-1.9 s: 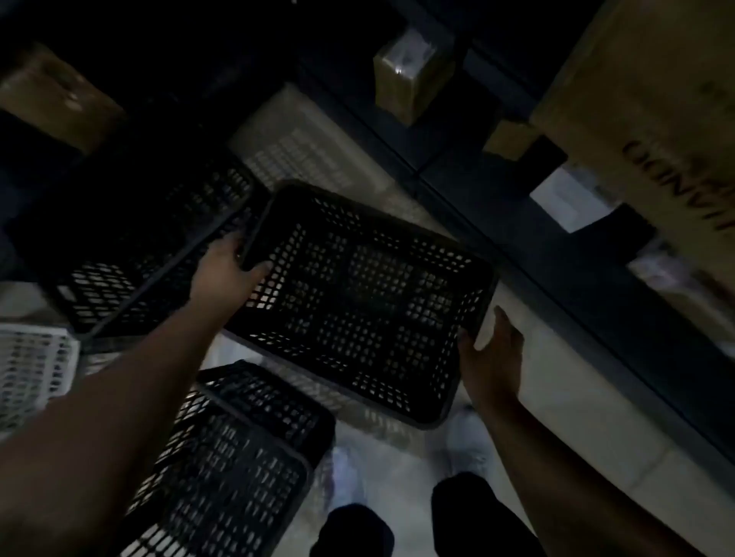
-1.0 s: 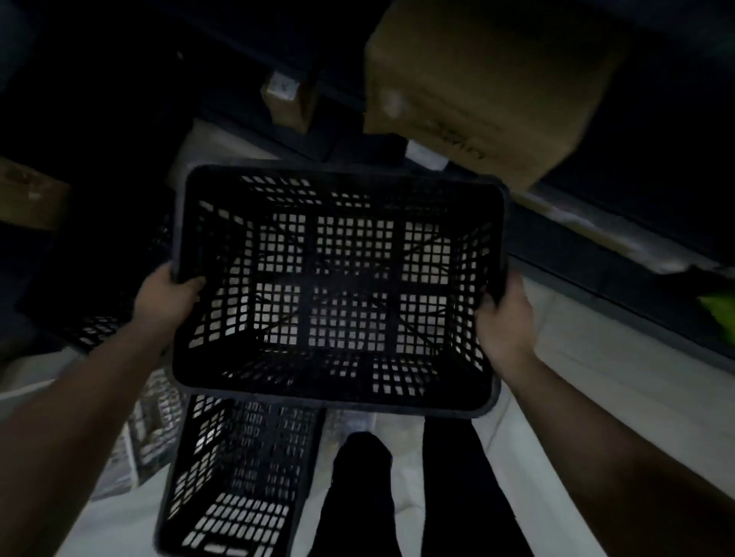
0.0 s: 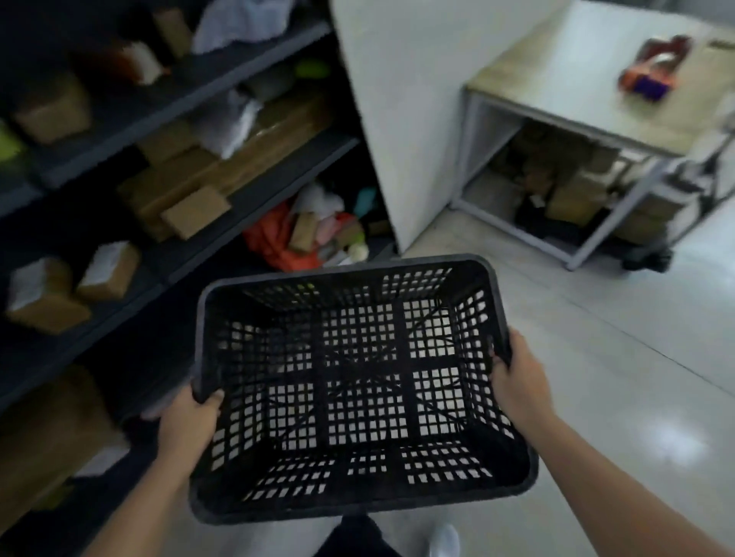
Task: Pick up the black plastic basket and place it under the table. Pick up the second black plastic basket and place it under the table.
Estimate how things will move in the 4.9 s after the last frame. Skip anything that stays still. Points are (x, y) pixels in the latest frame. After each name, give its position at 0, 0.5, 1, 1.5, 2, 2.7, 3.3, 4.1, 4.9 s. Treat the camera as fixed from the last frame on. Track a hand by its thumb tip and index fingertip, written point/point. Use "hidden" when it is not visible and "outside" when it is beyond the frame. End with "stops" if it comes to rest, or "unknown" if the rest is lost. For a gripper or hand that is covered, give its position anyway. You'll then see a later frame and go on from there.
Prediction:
black plastic basket: (361, 385) (485, 278) (523, 243) (508, 269) (499, 281) stops
left hand: (218, 392)/(211, 392) (397, 224)/(390, 223) (468, 183)/(462, 184) (469, 225)/(462, 224) (463, 242)/(456, 242) (479, 231)/(470, 222) (470, 147)/(455, 134) (68, 481)/outside outside
right hand: (497, 353)/(495, 329) (631, 282)/(633, 268) (639, 245)/(644, 240) (581, 275)/(588, 272) (563, 286)/(568, 282) (563, 264)/(574, 260) (546, 120)/(543, 114) (142, 299)/(106, 278) outside

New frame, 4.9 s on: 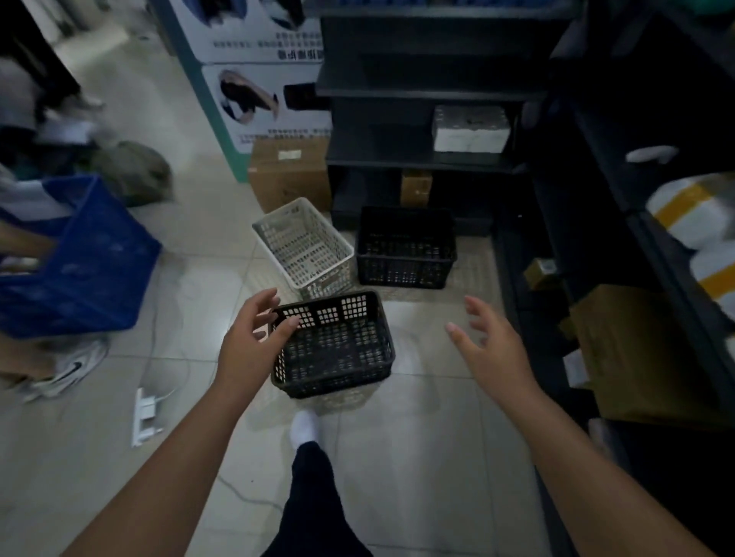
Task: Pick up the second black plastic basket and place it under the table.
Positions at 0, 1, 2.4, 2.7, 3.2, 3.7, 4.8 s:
black plastic basket: (333, 343) (329, 339) (478, 356) outside outside hidden outside
left hand: (294, 316)/(277, 289) (283, 335)/(267, 337) (412, 232)/(419, 223) (590, 393)/(602, 391) outside unknown
right hand: (450, 322)/(465, 295) (374, 320)/(387, 310) (627, 517)/(671, 517) outside unknown

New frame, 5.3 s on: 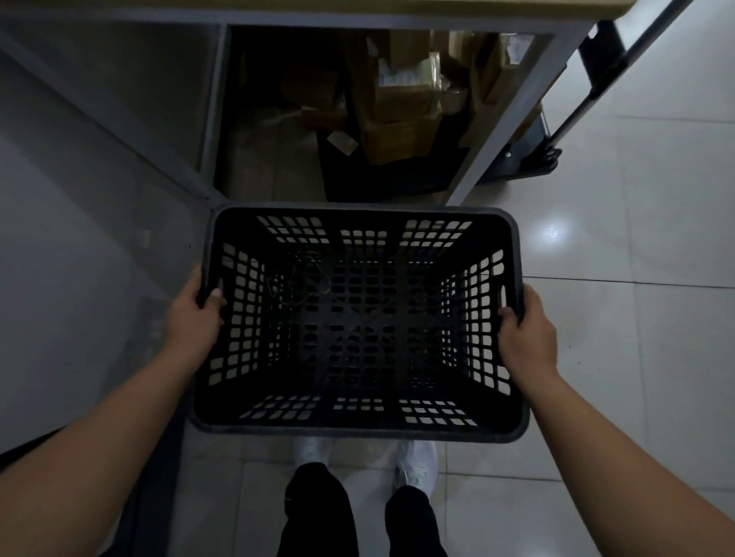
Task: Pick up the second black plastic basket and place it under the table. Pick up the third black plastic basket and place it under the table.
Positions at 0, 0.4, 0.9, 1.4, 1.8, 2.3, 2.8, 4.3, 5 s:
left hand: (213, 294)/(205, 269) (224, 293)/(202, 261) (79, 375)/outside unknown
right hand: (510, 310)/(511, 288) (507, 307)/(528, 277) (423, 334)/(445, 260) unknown

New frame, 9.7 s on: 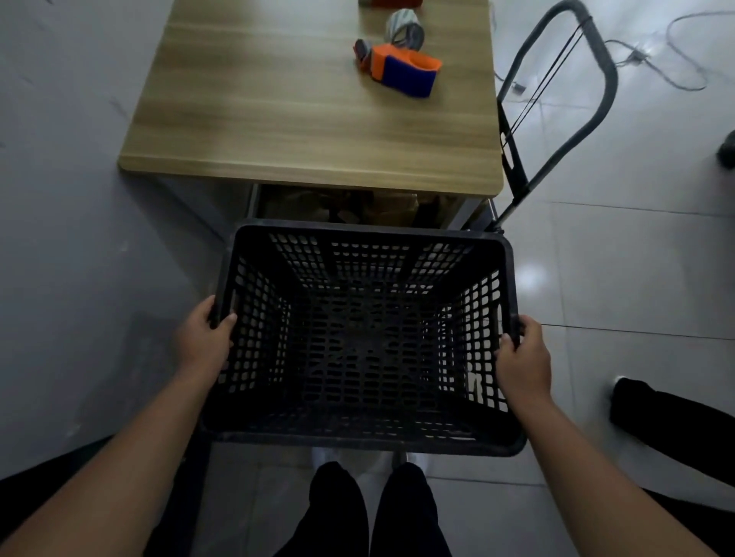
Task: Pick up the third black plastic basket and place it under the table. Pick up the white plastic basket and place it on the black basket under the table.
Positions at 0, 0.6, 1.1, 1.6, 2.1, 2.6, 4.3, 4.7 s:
black plastic basket: (366, 339) (364, 341) (331, 358) stops
left hand: (230, 316)/(224, 299) (233, 317)/(208, 290) outside unknown
right hand: (507, 337)/(512, 320) (497, 316)/(510, 285) (406, 401)/(386, 307) outside unknown

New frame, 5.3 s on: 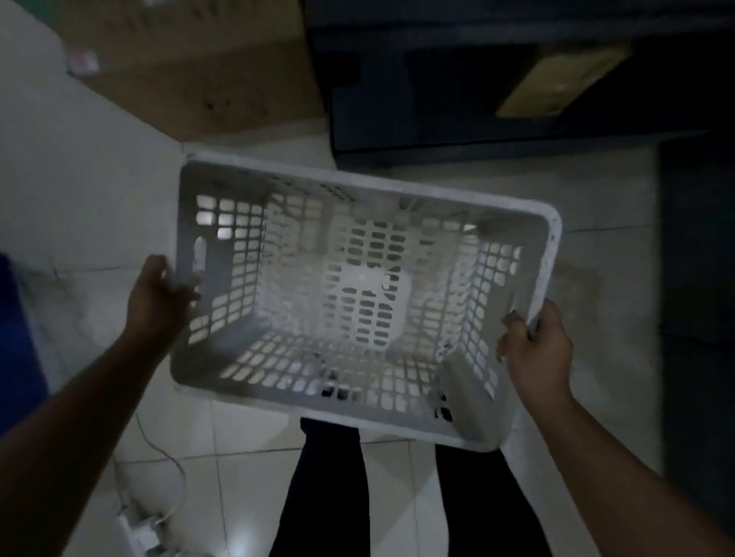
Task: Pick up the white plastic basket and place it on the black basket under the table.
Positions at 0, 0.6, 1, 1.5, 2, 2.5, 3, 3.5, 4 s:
white plastic basket: (362, 299) outside hidden hidden hidden hidden hidden hidden outside

